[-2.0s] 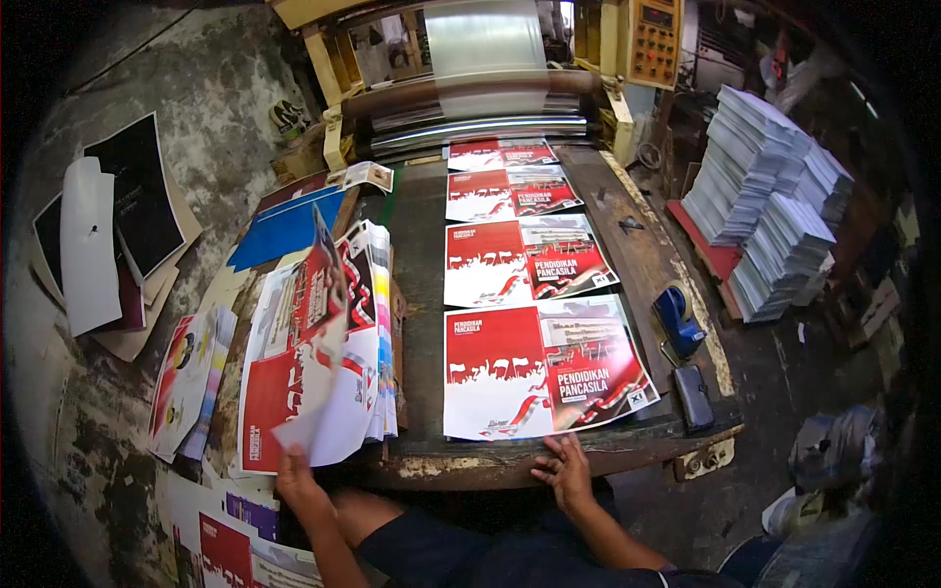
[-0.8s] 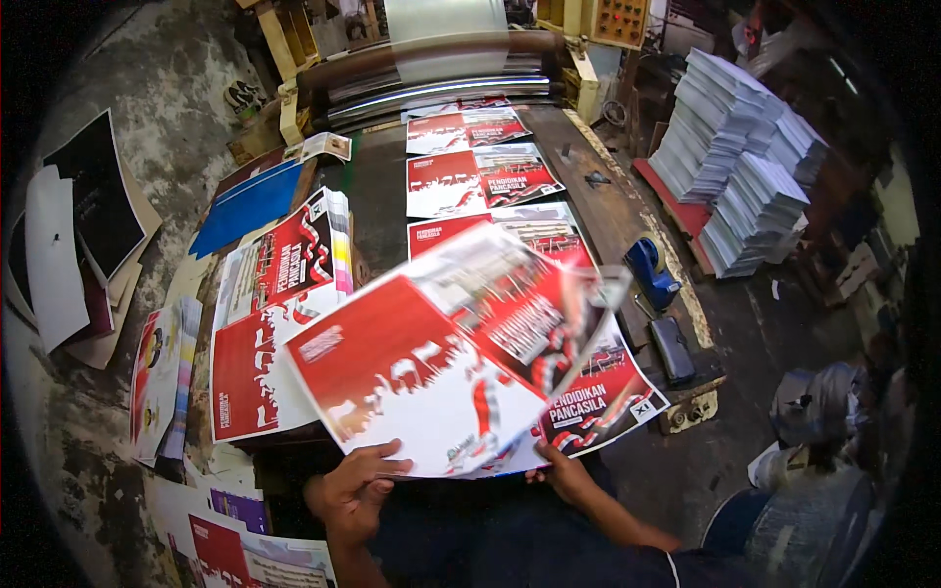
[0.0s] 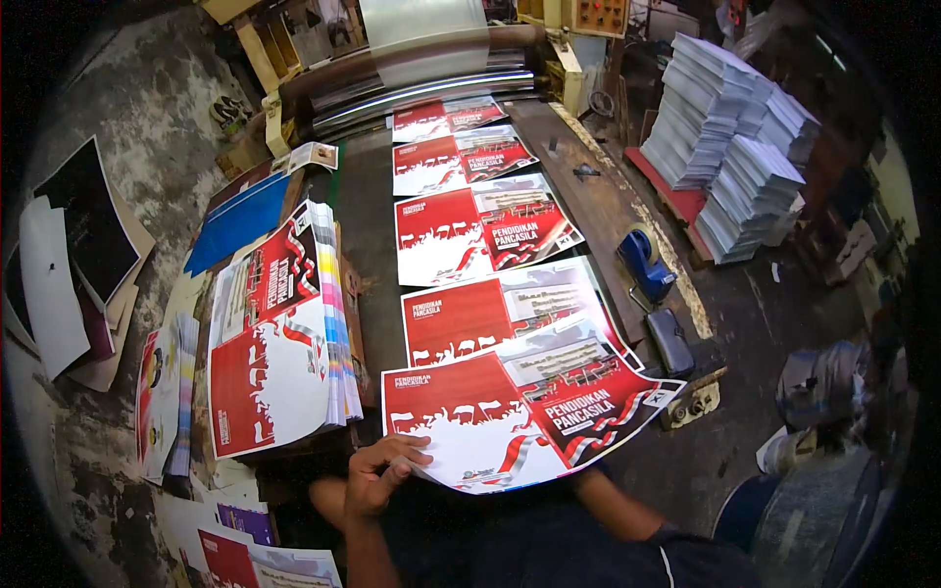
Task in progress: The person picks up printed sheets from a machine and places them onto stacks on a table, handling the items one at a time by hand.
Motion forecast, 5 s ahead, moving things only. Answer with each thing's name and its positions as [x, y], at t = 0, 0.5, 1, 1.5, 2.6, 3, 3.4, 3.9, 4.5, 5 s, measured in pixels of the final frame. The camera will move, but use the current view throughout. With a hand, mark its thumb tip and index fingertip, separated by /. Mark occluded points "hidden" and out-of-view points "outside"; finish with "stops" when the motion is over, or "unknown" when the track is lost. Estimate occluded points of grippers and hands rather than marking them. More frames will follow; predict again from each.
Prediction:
red and white printed cover sheet: [518, 409] [524, 404] [523, 406] [521, 400] [548, 382] stops
red and white printed cover sheet: [268, 331] [268, 331] [268, 331] [268, 331] [264, 383] [460, 407] [542, 421] [536, 423] [532, 385] [532, 384]
red and white printed cover sheet: hidden hidden hidden hidden hidden [279, 422] [279, 422] [279, 422] [288, 441] [335, 474]
left hand: [409, 467]/[421, 461] [427, 450]/[433, 451] [441, 498]/[408, 466] [366, 454]/[320, 412] [288, 494]/[294, 481] [441, 564]/[425, 541] [363, 488]/[320, 456] [309, 485]/[305, 463] [325, 492]/[311, 471] [356, 523]/[349, 510]
right hand: [535, 411]/[526, 406] [535, 468]/[528, 454] [548, 452]/[537, 465] [552, 458]/[541, 473] [576, 453]/[555, 447] [574, 474]/[536, 455] [552, 487]/[540, 497] [546, 482]/[529, 491] [555, 454]/[543, 457] [560, 471]/[544, 456]

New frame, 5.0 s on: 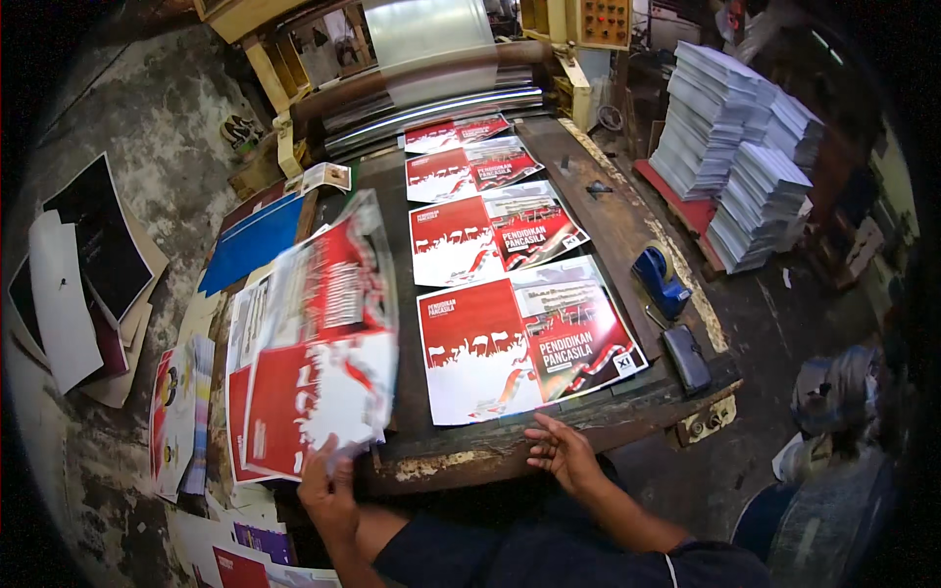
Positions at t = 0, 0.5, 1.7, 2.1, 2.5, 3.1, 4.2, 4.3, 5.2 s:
red and white printed cover sheet: [525, 341] [525, 341] [525, 341] [478, 226] [477, 215] [459, 159] stops
red and white printed cover sheet: [324, 345] [509, 359] [490, 286] [490, 286] [490, 286] [486, 248] [476, 215] stops
red and white printed cover sheet: hidden [285, 314] [285, 314] [285, 314] [285, 314] [291, 306] [520, 338] [518, 334] [503, 292]
red and white printed cover sheet: hidden hidden hidden hidden hidden hidden [291, 340] [292, 341] [510, 396]
left hand: [345, 456]/[341, 447] [389, 445]/[358, 409] [318, 406]/[312, 394] [308, 439]/[303, 430] [315, 453]/[311, 442] [312, 410]/[313, 402] [339, 427]/[336, 408] [327, 427]/[328, 413] [400, 487]/[364, 450]
right hand: [555, 426]/[540, 417] [536, 427]/[529, 433] [542, 430]/[529, 427] [403, 267]/[409, 236] [472, 231]/[491, 211] [535, 269]/[541, 257] [536, 399]/[522, 408] [535, 391]/[522, 399] [543, 444]/[537, 453]

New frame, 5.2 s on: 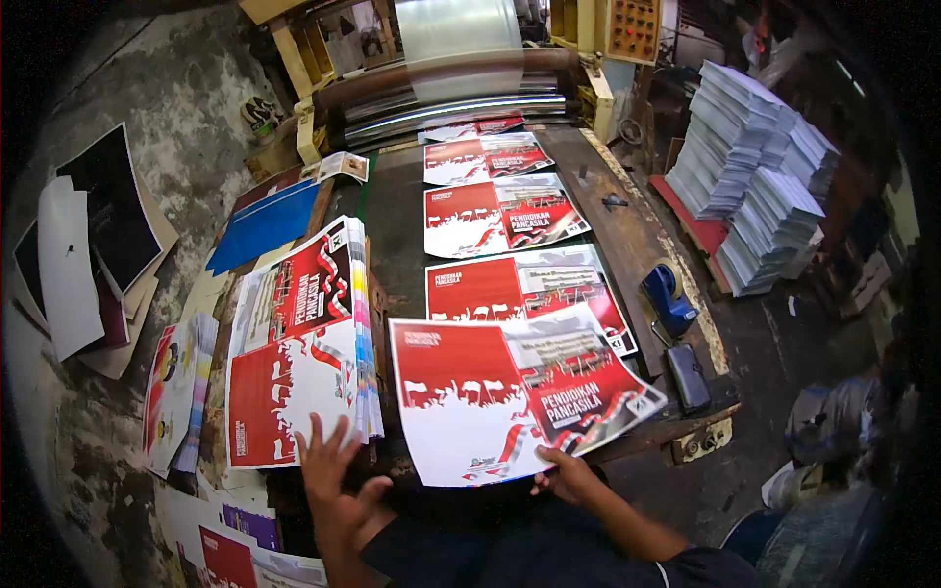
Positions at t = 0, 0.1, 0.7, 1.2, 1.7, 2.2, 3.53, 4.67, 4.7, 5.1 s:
red and white printed cover sheet: [515, 397] [534, 407] [546, 412] [539, 390] [560, 273] stops
red and white printed cover sheet: [291, 344] [291, 344] [291, 344] [296, 366] [296, 374] [506, 421] [582, 345] stops
red and white printed cover sheet: hidden hidden hidden hidden hidden [297, 385] [409, 403] [618, 438] [619, 436] [614, 428]
left hand: [398, 480]/[365, 441] [372, 467]/[341, 432] [335, 441]/[340, 435] [336, 453]/[331, 441] [296, 460]/[304, 452] [430, 528]/[400, 486] [455, 506]/[452, 497] [402, 556]/[416, 539] [401, 554]/[415, 537] outside/[375, 583]
right hand: [541, 449]/[534, 457] [545, 464]/[534, 475] [557, 465]/[540, 478] [553, 432]/[531, 442] [544, 425]/[528, 427] [535, 452]/[522, 457] [613, 456]/[594, 452] [649, 476]/[634, 488] [653, 473]/[637, 486] [652, 471]/[633, 480]

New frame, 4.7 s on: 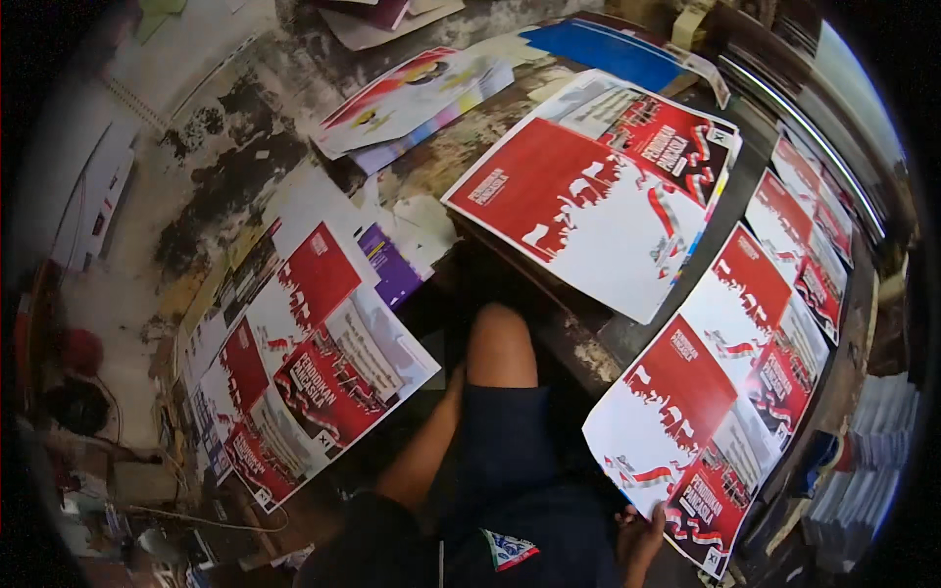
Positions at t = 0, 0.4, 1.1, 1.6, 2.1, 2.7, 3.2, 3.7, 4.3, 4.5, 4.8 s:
red and white printed cover sheet: [694, 441] [701, 428] [681, 365] [771, 234] stops
red and white printed cover sheet: [595, 187] [595, 187] [595, 187] [519, 171] [619, 326] [780, 137] stops
red and white printed cover sheet: hidden hidden hidden hidden [525, 155] [632, 397] [648, 381] [653, 369] [771, 170] stops
red and white printed cover sheet: hidden hidden hidden hidden hidden hidden hidden hidden [607, 399] [631, 355] [687, 281]
left hand: [455, 353]/[476, 355] [395, 356]/[412, 352] [474, 316]/[467, 231] [479, 265]/[482, 251] [497, 382]/[517, 342] [497, 244]/[506, 232] [489, 240]/[489, 237] [457, 256]/[457, 241] [401, 329]/[447, 284] [367, 90]/[387, 54] [414, 47]/[422, 31]
right hand: [665, 504]/[646, 499] [670, 500]/[653, 489] [647, 419]/[630, 410] [655, 406]/[649, 398] [634, 405]/[622, 389] [577, 424]/[559, 420] [598, 395]/[574, 387] [592, 406]/[584, 394] [562, 464]/[543, 459] [548, 449]/[512, 448] [607, 390]/[566, 390]

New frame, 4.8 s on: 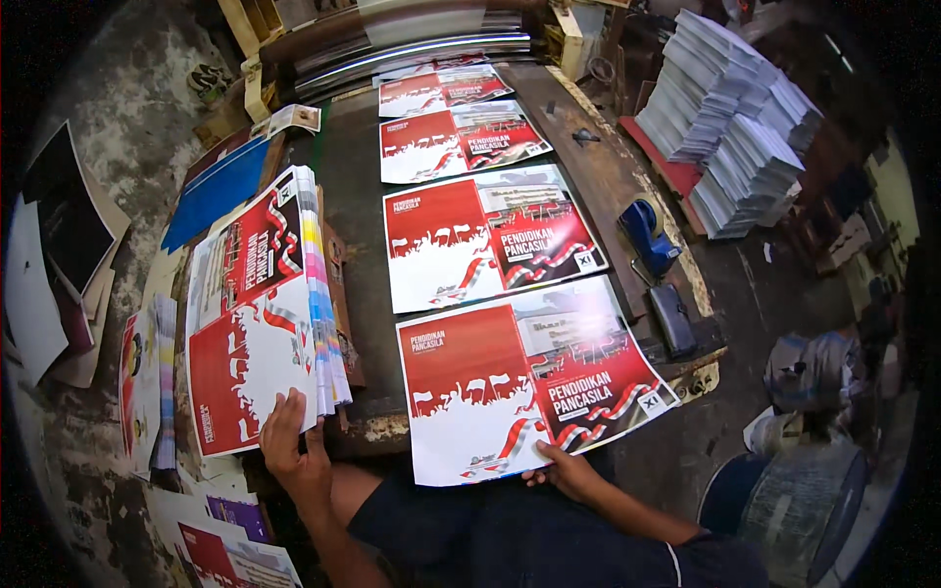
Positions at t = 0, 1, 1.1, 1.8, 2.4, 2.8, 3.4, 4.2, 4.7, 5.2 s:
red and white printed cover sheet: [529, 382] [526, 312] [523, 309] [508, 178] stops
red and white printed cover sheet: [247, 312] [362, 305] [365, 309] [460, 328] [526, 319] [520, 316] [531, 305] [516, 210] stops
red and white printed cover sheet: hidden hidden hidden [367, 326] [367, 326] [374, 284] [439, 306] [507, 328] [523, 335] [516, 322]
red and white printed cover sheet: hidden hidden hidden hidden hidden hidden hidden [393, 278] [393, 278] [385, 296]
left hand: [320, 418]/[299, 397] [387, 364]/[382, 362] [393, 368]/[385, 365] [441, 408]/[436, 403] [402, 338]/[390, 324] [375, 347]/[370, 338] [387, 351]/[386, 342] [443, 361]/[410, 330] [403, 343]/[393, 330] [390, 358]/[379, 344]
right hand: [542, 443]/[527, 457] [525, 350]/[515, 355] [521, 348]/[513, 352] [518, 356]/[501, 346] [507, 359]/[497, 370] [518, 357]/[503, 368] [517, 348]/[504, 349] [521, 363]/[513, 370] [527, 370]/[517, 379] [528, 359]/[515, 365]

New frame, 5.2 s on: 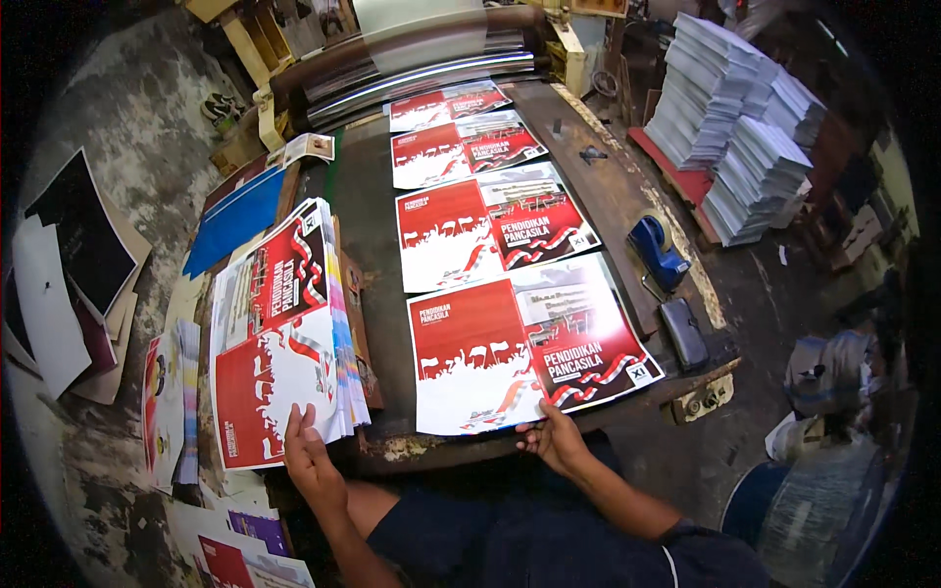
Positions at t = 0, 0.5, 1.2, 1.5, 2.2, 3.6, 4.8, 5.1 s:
red and white printed cover sheet: [526, 345] [501, 154] stops
red and white printed cover sheet: [272, 338] [294, 365] [529, 381] [540, 318] [532, 296] [536, 222] stops
red and white printed cover sheet: hidden hidden [273, 317] [273, 317] [276, 304] [529, 360] [514, 333] [512, 317]
red and white printed cover sheet: hidden hidden hidden hidden hidden [292, 310] [273, 330] [255, 351]
left hand: [309, 429]/[298, 407] [320, 471]/[319, 457] [359, 449]/[302, 407] [345, 359]/[331, 339] [321, 371]/[316, 355] [370, 405]/[341, 380] [292, 425]/[294, 418] [230, 432]/[237, 426]
right hand: [545, 402]/[527, 411] [544, 410]/[531, 410] [543, 442]/[530, 453] [553, 409]/[540, 420] [543, 379]/[526, 389] [539, 419]/[530, 427] [519, 414]/[510, 406] [591, 381]/[579, 390]

